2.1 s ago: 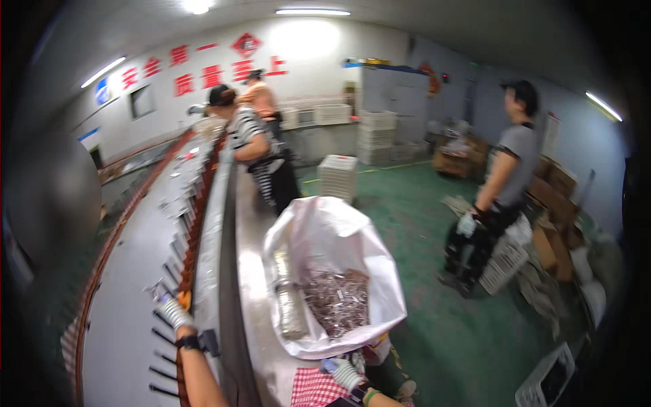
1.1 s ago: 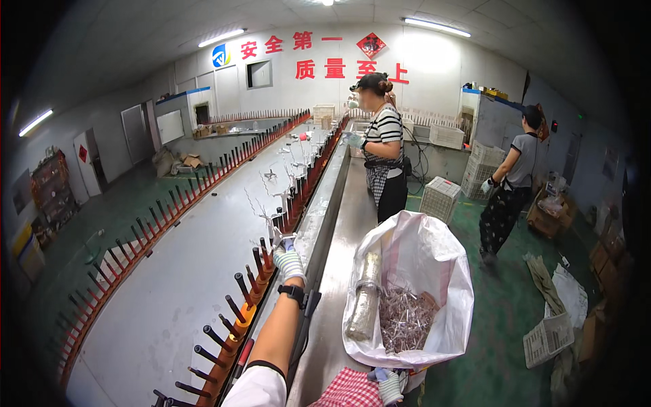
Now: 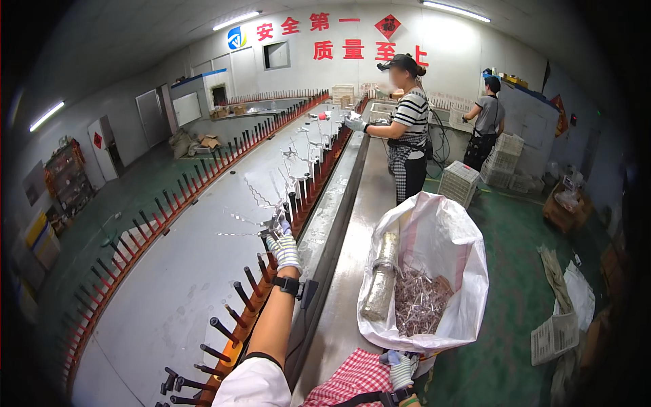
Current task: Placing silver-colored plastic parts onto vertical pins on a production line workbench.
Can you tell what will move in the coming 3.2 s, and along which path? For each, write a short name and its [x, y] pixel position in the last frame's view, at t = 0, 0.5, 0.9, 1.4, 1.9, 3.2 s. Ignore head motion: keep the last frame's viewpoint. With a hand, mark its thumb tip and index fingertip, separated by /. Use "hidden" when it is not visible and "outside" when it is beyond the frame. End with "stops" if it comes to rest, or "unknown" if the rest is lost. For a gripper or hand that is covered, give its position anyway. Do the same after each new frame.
bunch of silver plastic sprues: [273, 226] [260, 231] [272, 227] [319, 231] hidden hidden
bunch of silver plastic sprues: hidden hidden [288, 208] [288, 208] [288, 208] [271, 213]
left hand: [281, 223]/[278, 214] [277, 226]/[271, 224] [279, 228]/[271, 218] [342, 243]/[341, 235] [385, 320]/[385, 301] [269, 229]/[267, 225]
right hand: [391, 353]/[385, 359] [392, 354]/[386, 359] [388, 359]/[381, 364] [393, 355]/[383, 359] [388, 352]/[381, 356] [390, 323]/[383, 330]

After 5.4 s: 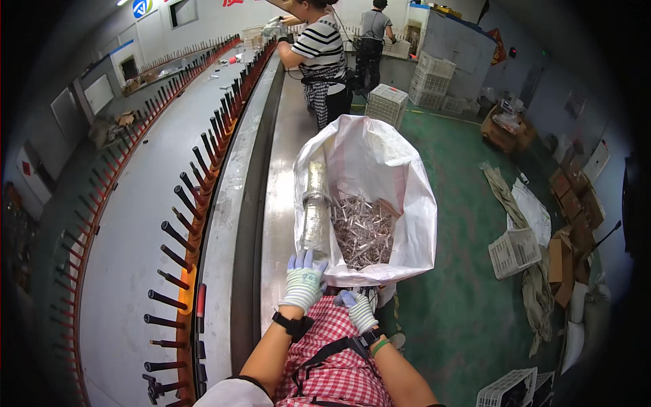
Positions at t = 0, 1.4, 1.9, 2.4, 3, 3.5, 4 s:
left hand: [325, 281]/[331, 261] [315, 294]/[302, 279] stops

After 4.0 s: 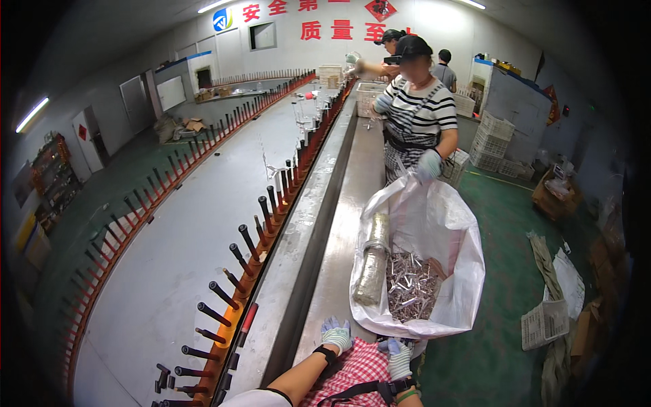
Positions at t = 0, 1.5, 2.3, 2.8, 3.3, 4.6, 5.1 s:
bunch of silver plastic sprues: [273, 171] [230, 251] [259, 269] [238, 242] [218, 272] [224, 290] [234, 284]
left hand: [350, 337]/[343, 320] [241, 248]/[227, 249] [266, 265]/[259, 253] [252, 247]/[238, 240] [238, 279]/[228, 268] [240, 297]/[232, 286] [275, 277]/[264, 270]

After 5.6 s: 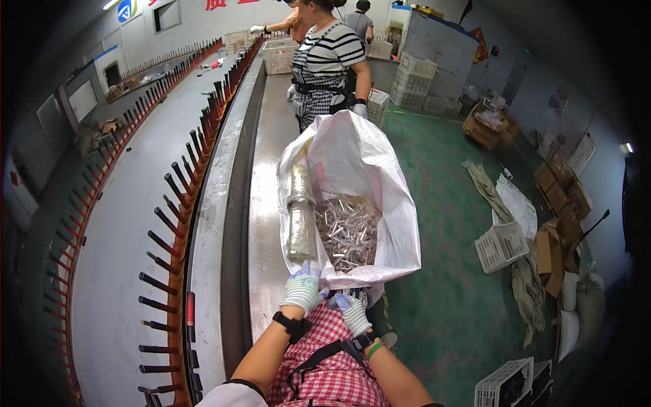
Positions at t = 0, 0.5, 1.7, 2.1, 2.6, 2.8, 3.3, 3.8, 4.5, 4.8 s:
left hand: [323, 289]/[316, 268] [292, 314]/[274, 295] [288, 308]/[273, 290] [290, 310]/[273, 292] [286, 307]/[273, 291] [286, 306]/[273, 291] unknown

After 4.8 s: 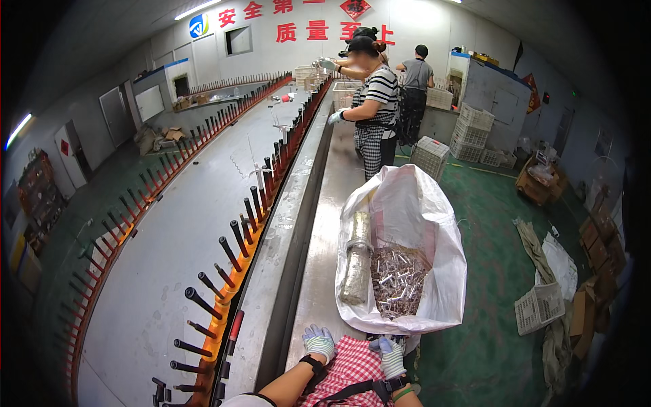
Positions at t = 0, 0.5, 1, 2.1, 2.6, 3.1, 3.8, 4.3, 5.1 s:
bunch of silver plastic sprues: [256, 170] [256, 170] [256, 170] [240, 258] [233, 234] [227, 249] hidden hidden hidden
left hand: [335, 349]/[322, 329] [325, 294]/[313, 277] [258, 247]/[231, 238] [253, 242]/[247, 233] [246, 223]/[241, 219] [233, 238]/[232, 236] [356, 298]/[363, 285] [333, 335]/[327, 328] [339, 334]/[331, 327]

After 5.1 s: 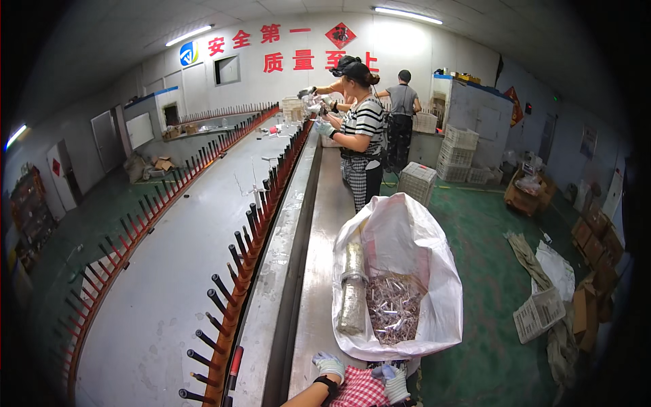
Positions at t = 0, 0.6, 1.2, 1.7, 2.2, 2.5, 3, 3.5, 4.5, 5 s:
silver plastic sprue: [253, 190] [253, 190] [253, 190] [224, 230] [431, 191] hidden hidden hidden hidden hidden
left hand: [338, 363]/[330, 357] [340, 365]/[335, 360] [260, 260]/[240, 250] [223, 251]/[217, 250] [359, 247]/[362, 235] [368, 332]/[372, 314] [347, 372]/[344, 369] [335, 381]/[336, 376] [347, 371]/[345, 370] [345, 373]/[343, 372]
right hand: [385, 367]/[376, 372] [390, 368]/[385, 369] [393, 364]/[387, 367] [392, 364]/[386, 370] [398, 362]/[388, 369] [399, 364]/[388, 370] [406, 363]/[393, 370] stops

